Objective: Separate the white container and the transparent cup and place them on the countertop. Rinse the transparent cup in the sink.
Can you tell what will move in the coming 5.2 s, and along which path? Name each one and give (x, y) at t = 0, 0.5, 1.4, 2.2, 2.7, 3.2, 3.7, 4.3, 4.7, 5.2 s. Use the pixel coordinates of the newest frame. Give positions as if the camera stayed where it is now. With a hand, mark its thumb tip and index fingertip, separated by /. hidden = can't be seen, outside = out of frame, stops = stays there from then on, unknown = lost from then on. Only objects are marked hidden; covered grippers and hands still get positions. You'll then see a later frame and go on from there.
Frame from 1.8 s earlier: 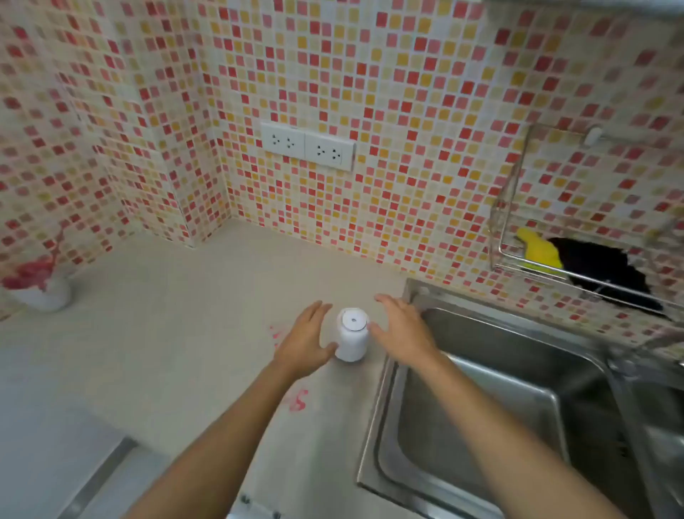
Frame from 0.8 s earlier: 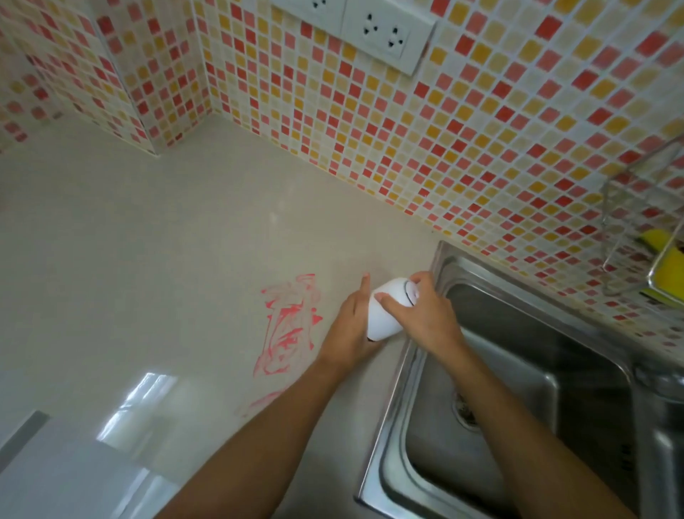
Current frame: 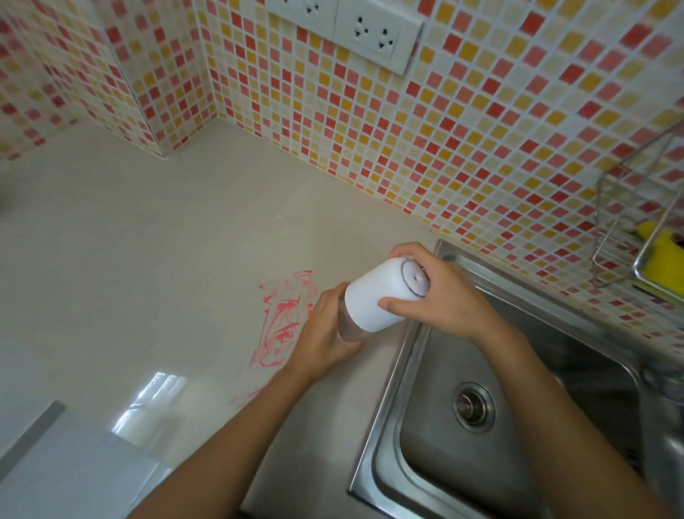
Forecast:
white cylindrical container: (385, 294) (391, 286) (367, 315) stops
transparent plastic cup: (349, 322) (302, 314) (321, 348) (486, 452) (488, 447) (506, 453) (542, 442) outside outside outside
left hand: (368, 336)/(353, 283) (324, 340)/(297, 295) (347, 384)/(315, 323) (487, 502)/(479, 423) (476, 479)/(484, 423) (468, 457)/(508, 429) (520, 454)/(541, 414) outside outside outside
right hand: (382, 302)/(391, 256) (396, 296)/(414, 272) (396, 360)/(416, 332) (521, 507)/(558, 493) (544, 518)/(574, 496) (543, 516)/(568, 489) (584, 512)/(600, 490) (681, 406)/outside (662, 415)/(653, 381) (658, 395)/(663, 394)

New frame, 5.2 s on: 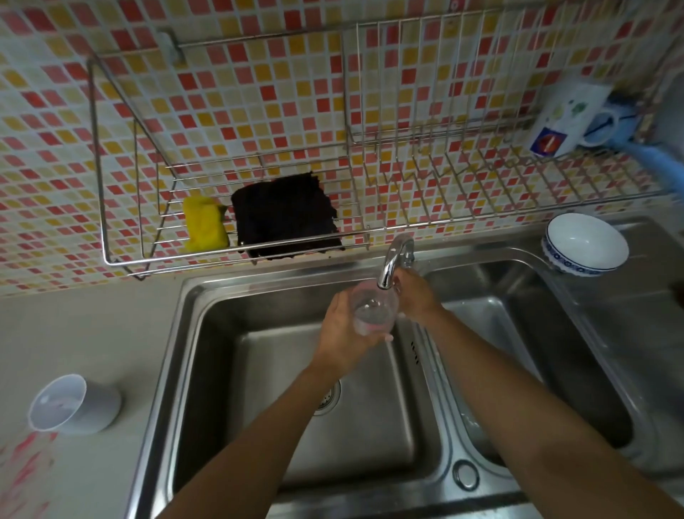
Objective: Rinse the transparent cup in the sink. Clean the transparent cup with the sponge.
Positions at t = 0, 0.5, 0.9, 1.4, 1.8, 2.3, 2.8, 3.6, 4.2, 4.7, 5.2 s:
transparent plastic cup: (373, 308) (374, 309) (376, 311) (375, 311) (354, 336) (336, 387) (326, 394) (316, 405) (251, 384) (177, 360) (162, 349)
yellow sponge: (204, 223) (204, 223) (204, 223) (204, 223) (204, 223) (204, 223) (204, 223) (204, 223) (204, 223) (194, 217) (222, 198)
left hand: (391, 339)/(370, 289) (392, 337)/(366, 294) (394, 341)/(367, 298) (394, 340)/(365, 294) (372, 364)/(341, 323) (341, 410)/(325, 371) (321, 414)/(319, 372) (287, 428)/(308, 380) (246, 428)/(220, 387) (192, 379)/(156, 336) (175, 374)/(142, 325)
right hand: (387, 289)/(387, 287) (405, 276)/(403, 282) (412, 275)/(405, 280) (414, 273)/(409, 273) (406, 382)/(418, 353) (430, 414)/(422, 372) (431, 415)/(423, 372) (431, 415)/(422, 371) (347, 417)/(348, 393) (155, 241)/(153, 206) (189, 222)/(192, 196)

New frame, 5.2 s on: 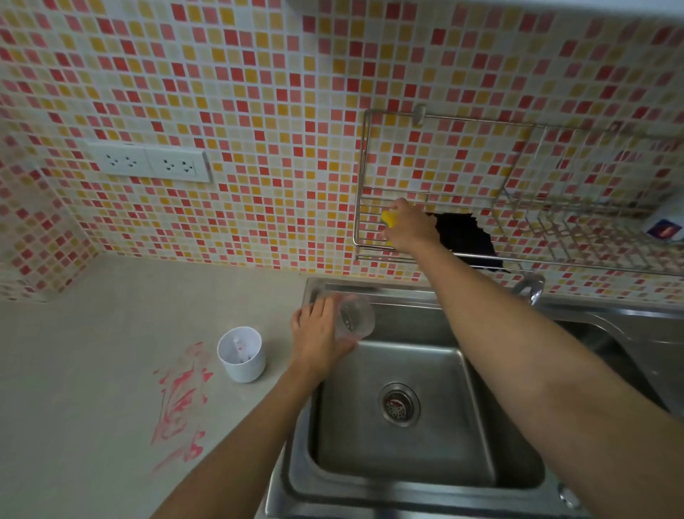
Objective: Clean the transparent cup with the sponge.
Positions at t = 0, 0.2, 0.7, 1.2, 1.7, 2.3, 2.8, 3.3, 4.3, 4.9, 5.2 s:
transparent plastic cup: (353, 318) (350, 316) (376, 307) (394, 316) (399, 320) (399, 312) (411, 313) (407, 320) stops
yellow sponge: (389, 218) (393, 216) (413, 310) (397, 337) (404, 338) (414, 321) (406, 331) (410, 346) (409, 333) (408, 327) (410, 338)
left hand: (360, 339)/(341, 296) (353, 335)/(339, 294) (374, 327)/(372, 281) (396, 334)/(397, 291) (396, 340)/(404, 295) (408, 341)/(399, 289) (409, 332)/(420, 289) (402, 337)/(416, 295) (413, 338)/(415, 293) (403, 339)/(417, 298) (402, 343)/(419, 298)
right hand: (385, 229)/(390, 211) (393, 225)/(391, 207) (415, 318)/(404, 293) (418, 343)/(400, 330) (423, 351)/(408, 337) (425, 333)/(411, 324) (428, 338)/(411, 330) (426, 345)/(410, 337) (430, 341)/(412, 334) (434, 351)/(411, 337) (434, 354)/(415, 344)

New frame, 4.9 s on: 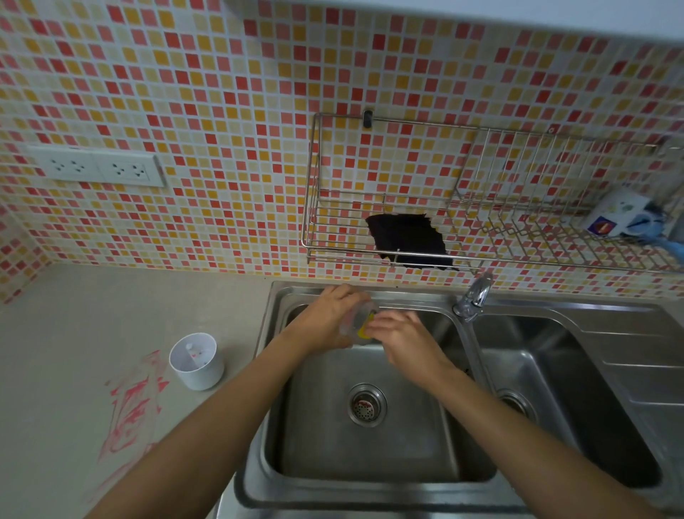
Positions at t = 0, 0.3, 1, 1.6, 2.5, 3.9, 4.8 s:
transparent plastic cup: (356, 320) (355, 322) (360, 319) (362, 315) (361, 311) (363, 321) (363, 303)
yellow sponge: (367, 327) (368, 338) (374, 349) (371, 316) (378, 322) (379, 333) (370, 319)
left hand: (355, 339)/(369, 297) (354, 343)/(370, 298) (361, 346)/(365, 299) (369, 336)/(372, 294) (364, 339)/(371, 289) (357, 341)/(374, 296) (370, 333)/(366, 278)
right hand: (386, 350)/(363, 337) (385, 352)/(366, 343) (374, 340)/(360, 335) (382, 345)/(363, 337) (385, 340)/(372, 326) (391, 339)/(372, 334) (380, 326)/(366, 318)

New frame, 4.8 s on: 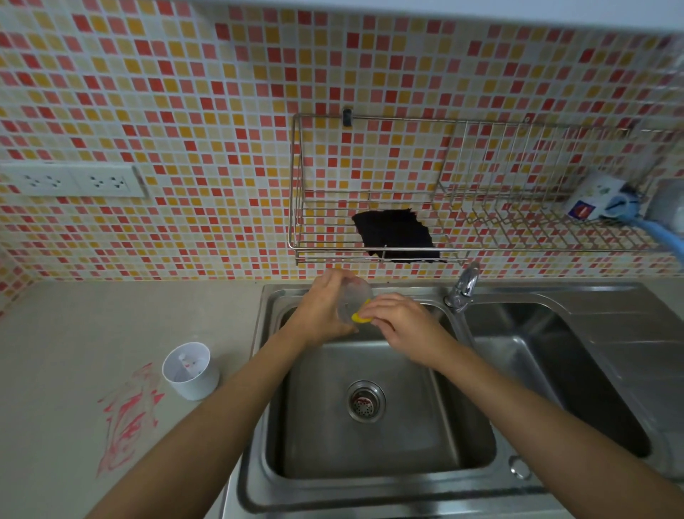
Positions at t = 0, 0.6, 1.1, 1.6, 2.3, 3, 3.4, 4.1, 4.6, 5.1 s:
left hand: (363, 330)/(355, 276) (354, 335)/(362, 286) (353, 334)/(362, 286) (358, 335)/(367, 285) (359, 333)/(366, 281) (355, 338)/(368, 286) (355, 341)/(369, 290) (360, 329)/(363, 277) (355, 330)/(360, 277) (357, 338)/(363, 286)
right hand: (372, 323)/(358, 315) (370, 331)/(353, 327) (383, 328)/(364, 323) (383, 335)/(365, 324) (385, 325)/(365, 318) (376, 329)/(360, 323) (385, 341)/(368, 331) (374, 321)/(358, 315) (384, 320)/(364, 310) (381, 338)/(360, 330)

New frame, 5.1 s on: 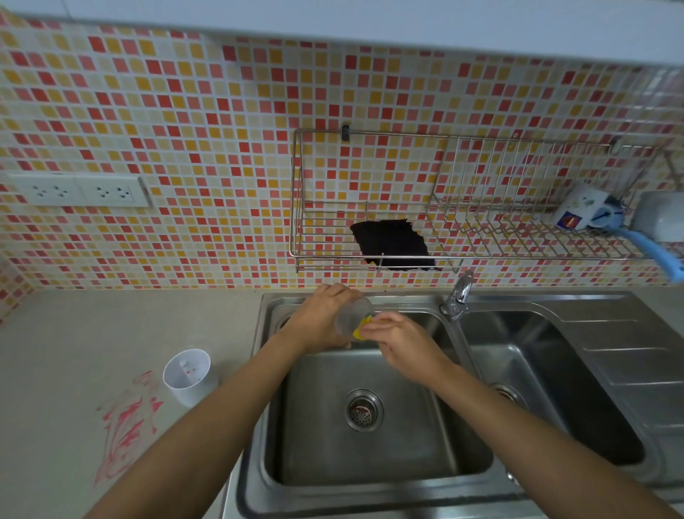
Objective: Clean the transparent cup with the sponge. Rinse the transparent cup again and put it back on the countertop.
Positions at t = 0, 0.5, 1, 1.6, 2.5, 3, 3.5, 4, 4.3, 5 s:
transparent plastic cup: (353, 318) (353, 318) (347, 314) (321, 309) (339, 324) (442, 321) (459, 324) (457, 323) (453, 325) (450, 332)
yellow sponge: (362, 327) (368, 327) (377, 320) (349, 238) (338, 246) stops
left hand: (355, 344)/(361, 293) (356, 344)/(358, 291) (351, 338)/(350, 286) (335, 330)/(317, 283) (353, 346)/(336, 307) (452, 345)/(440, 308) (476, 342)/(453, 312) (470, 344)/(451, 318) (467, 349)/(447, 320) (465, 354)/(444, 322)
right hand: (379, 343)/(358, 336) (380, 334)/(362, 327) (383, 328)/(370, 318) (352, 217)/(353, 215) (401, 274)/(395, 268) (485, 325)/(479, 305) (451, 328)/(439, 313) (455, 331)/(443, 314) (452, 331)/(441, 313) (447, 334)/(440, 316)

